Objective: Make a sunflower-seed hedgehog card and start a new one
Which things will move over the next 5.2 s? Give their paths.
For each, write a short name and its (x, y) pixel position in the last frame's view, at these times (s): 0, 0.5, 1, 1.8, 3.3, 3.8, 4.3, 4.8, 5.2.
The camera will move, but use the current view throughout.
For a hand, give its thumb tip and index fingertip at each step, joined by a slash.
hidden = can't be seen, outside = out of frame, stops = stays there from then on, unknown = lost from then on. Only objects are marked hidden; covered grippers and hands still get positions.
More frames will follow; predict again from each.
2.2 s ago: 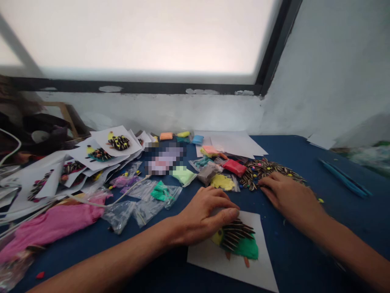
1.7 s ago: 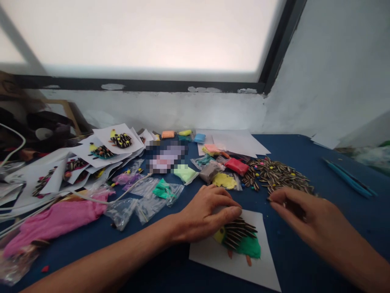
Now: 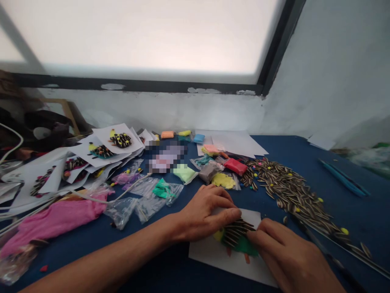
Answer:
striped sunflower seed: hidden hidden (265, 194) (261, 232) (243, 239) stops
left hand: (243, 213)/(242, 220) (237, 201)/(241, 209) (231, 196)/(236, 199) (236, 209)/(241, 209) (239, 225)/(242, 218) (240, 228)/(241, 218) (235, 213)/(243, 209) (220, 206)/(238, 205) (221, 206)/(238, 206)
right hand: (259, 243)/(249, 247) (275, 200)/(270, 200) (271, 197)/(263, 197) (267, 236)/(265, 241) (269, 245)/(250, 251) (269, 239)/(260, 238) (271, 238)/(261, 236) (283, 193)/(286, 198) (276, 188)/(280, 196)

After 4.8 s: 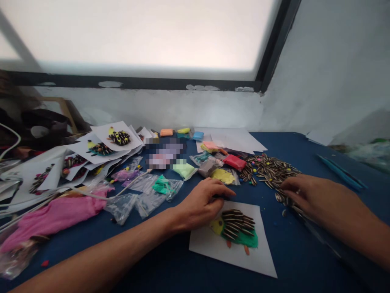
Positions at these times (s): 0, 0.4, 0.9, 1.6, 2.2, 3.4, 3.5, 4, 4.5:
striped sunflower seed: hidden (274, 188) (255, 221) (241, 231) (239, 233) hidden hidden hidden hidden
left hand: (220, 200)/(238, 198) (221, 200)/(238, 200) (222, 202)/(237, 200) (220, 201)/(236, 199) (220, 202)/(237, 200) (219, 194)/(232, 197) (218, 193)/(232, 192) (223, 194)/(225, 199) (220, 192)/(219, 196)
right hand: (282, 187)/(285, 192) (275, 182)/(279, 190) (268, 222)/(256, 224) (257, 240)/(245, 240) (253, 240)/(249, 251) (277, 184)/(280, 193) (277, 183)/(278, 193) (271, 187)/(265, 192) (265, 180)/(251, 180)

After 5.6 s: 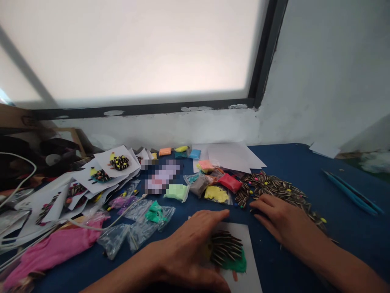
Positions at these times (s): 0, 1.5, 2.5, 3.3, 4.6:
striped sunflower seed: hidden hidden (262, 199) (242, 249) (239, 246)
left hand: outside/(228, 213) outside/(229, 220) outside/(231, 220) (225, 291)/(230, 224) outside/(237, 233)
right hand: (258, 211)/(251, 212) (258, 203)/(259, 210) (265, 200)/(261, 202) (252, 248)/(245, 257) (249, 252)/(245, 259)

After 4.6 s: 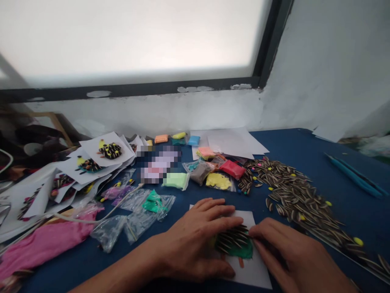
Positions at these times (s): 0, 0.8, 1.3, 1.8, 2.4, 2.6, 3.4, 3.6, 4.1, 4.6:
striped sunflower seed: hidden (271, 206) (271, 206) (270, 210) (255, 242) (254, 242) (248, 243) (248, 242) hidden hidden
left hand: (234, 283)/(245, 221) (235, 284)/(249, 230) (236, 285)/(246, 217) (235, 286)/(246, 218) (235, 284)/(248, 227) (235, 287)/(248, 227) (234, 285)/(249, 231) (233, 283)/(249, 231) (235, 286)/(247, 221) (237, 285)/(248, 221)
right hand: (258, 239)/(253, 246) (257, 240)/(251, 249) (281, 206)/(271, 207) (273, 209)/(269, 213) (269, 244)/(265, 254) (271, 247)/(259, 251) (261, 245)/(256, 260) (259, 242)/(256, 259) (292, 206)/(283, 208) (280, 197)/(273, 196)

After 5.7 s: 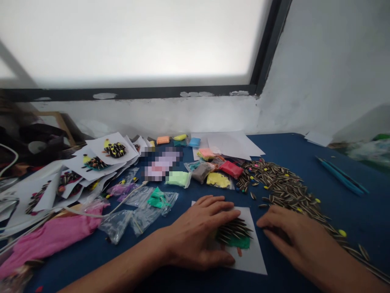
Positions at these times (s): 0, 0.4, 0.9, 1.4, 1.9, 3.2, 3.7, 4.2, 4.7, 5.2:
striped sunflower seed: (260, 227) (261, 223) (251, 244) (247, 240) (246, 240) (247, 241) (247, 241) hidden hidden hidden
striped sunflower seed: hidden hidden hidden hidden hidden hidden (271, 195) (235, 245) (235, 241) (233, 240)
left hand: (235, 271)/(244, 213) (235, 272)/(245, 213) (234, 270)/(243, 213) (233, 270)/(246, 221) (234, 271)/(246, 223) (235, 270)/(244, 213) stops
right hand: (267, 227)/(258, 232) (266, 224)/(259, 227) (262, 242)/(254, 250) (262, 242)/(250, 244) (259, 243)/(254, 255) (271, 195)/(267, 197) (273, 196)/(271, 201) (250, 247)/(242, 256) (247, 245)/(241, 253) (252, 247)/(240, 252)

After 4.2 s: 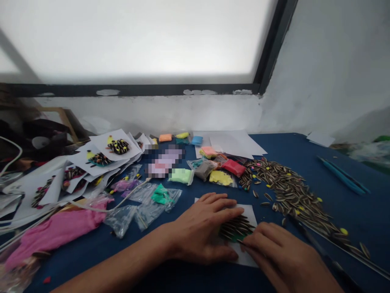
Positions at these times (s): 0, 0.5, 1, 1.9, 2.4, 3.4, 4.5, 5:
striped sunflower seed: (266, 203) (266, 203) (266, 203) (266, 203) (264, 204) (271, 211) (252, 237) hidden
left hand: (236, 263)/(247, 211) (238, 265)/(247, 213) (239, 264)/(248, 212) (242, 264)/(250, 215) (227, 250)/(241, 204) (234, 277)/(235, 208) unknown
right hand: (254, 243)/(245, 252) (251, 241)/(244, 248) (255, 243)/(243, 248) (250, 239)/(246, 248) (269, 200)/(265, 206) (275, 211)/(264, 212) (265, 237)/(256, 246) unknown

